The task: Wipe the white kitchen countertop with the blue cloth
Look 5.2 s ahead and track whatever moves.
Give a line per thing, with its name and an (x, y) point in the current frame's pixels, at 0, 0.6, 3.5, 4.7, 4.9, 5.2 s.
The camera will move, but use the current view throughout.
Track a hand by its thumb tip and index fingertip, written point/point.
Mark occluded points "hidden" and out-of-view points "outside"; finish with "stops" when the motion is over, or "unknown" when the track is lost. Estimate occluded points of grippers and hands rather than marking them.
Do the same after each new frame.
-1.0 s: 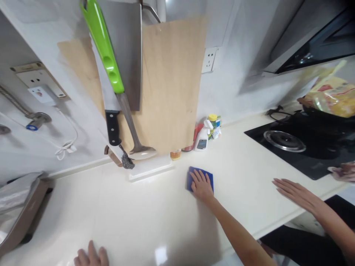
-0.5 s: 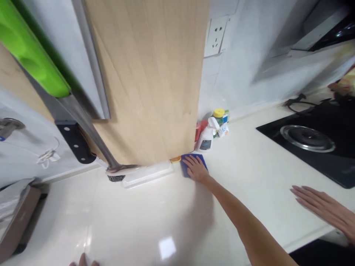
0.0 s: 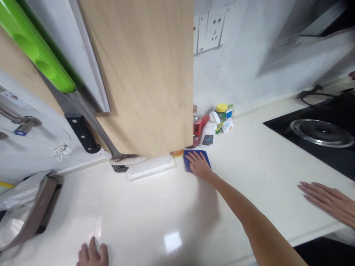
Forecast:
blue cloth: (196, 161) (188, 208) (191, 169) (190, 167) (190, 166) (191, 170)
right hand: (190, 164)/(186, 156) (182, 218)/(176, 201) (179, 171)/(183, 161) (180, 168)/(181, 160) (180, 167)/(179, 159) (180, 169)/(181, 161)

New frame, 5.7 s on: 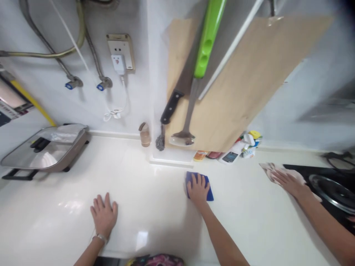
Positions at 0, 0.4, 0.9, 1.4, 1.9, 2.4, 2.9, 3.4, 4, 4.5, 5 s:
blue cloth: (199, 186) (177, 183) (136, 172) (143, 159) (141, 165) (153, 198) (154, 199) (149, 194) (132, 182) (134, 164) (139, 154)
left hand: (113, 203)/(107, 195) (113, 205)/(107, 196) (112, 205)/(107, 196) (112, 206)/(107, 195) (112, 207)/(107, 197) (112, 206)/(107, 197) (137, 199)/(137, 189) (151, 198)/(154, 187) (140, 187)/(139, 175) (141, 166)/(141, 158) (146, 156)/(145, 149)
right hand: (191, 183)/(193, 175) (169, 180)/(173, 172) (127, 174)/(129, 165) (135, 157)/(140, 151) (132, 164)/(137, 157) (143, 199)/(146, 187) (193, 234)/(192, 221) stops

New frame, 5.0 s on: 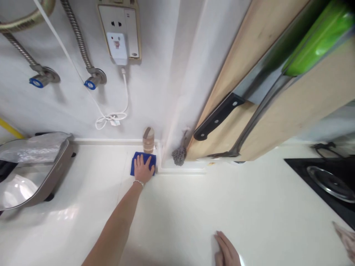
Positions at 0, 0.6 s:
blue cloth: (143, 164) (139, 189)
left hand: (152, 166)/(150, 157) (149, 192)/(147, 180)

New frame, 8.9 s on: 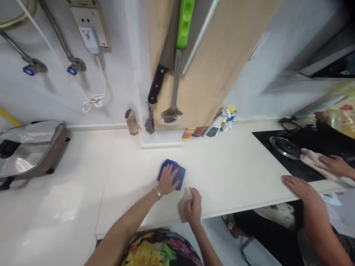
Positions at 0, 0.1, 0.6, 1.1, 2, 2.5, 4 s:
blue cloth: (171, 174) (174, 174) (174, 172) (190, 154) (149, 164) (141, 162) (153, 209)
left hand: (178, 181)/(178, 168) (167, 176)/(169, 165) (117, 175)/(110, 169) (118, 174)/(111, 166) (118, 175)/(112, 169) (117, 175)/(111, 168) (120, 175)/(113, 168)
right hand: (191, 201)/(192, 189) (189, 198)/(189, 186) (169, 175)/(167, 166) (185, 155)/(187, 148) (143, 170)/(139, 160) (137, 168)/(132, 160) (146, 218)/(145, 200)

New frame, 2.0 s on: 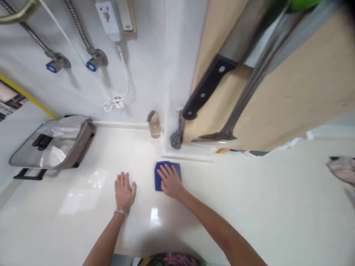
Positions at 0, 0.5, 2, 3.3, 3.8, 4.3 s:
blue cloth: (168, 177) (159, 173) (167, 235) (271, 231) (252, 198) (237, 164)
left hand: (133, 183)/(128, 174) (132, 182)/(127, 173) (136, 183)/(129, 173) (137, 180)/(131, 171) (162, 178)/(153, 169) (161, 177)/(153, 168)
right hand: (161, 183)/(157, 170) (154, 180)/(149, 169) (159, 243)/(159, 221) (260, 229)/(268, 215) (244, 201)/(241, 186) (232, 168)/(227, 156)

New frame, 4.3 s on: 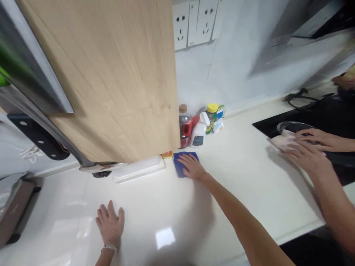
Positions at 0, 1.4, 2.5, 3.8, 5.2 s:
blue cloth: (187, 164) (189, 162) (189, 178) (176, 223) (188, 164)
right hand: (184, 170)/(177, 160) (178, 165)/(183, 156) (177, 182)/(182, 170) (166, 225)/(170, 209) (176, 164)/(181, 156)

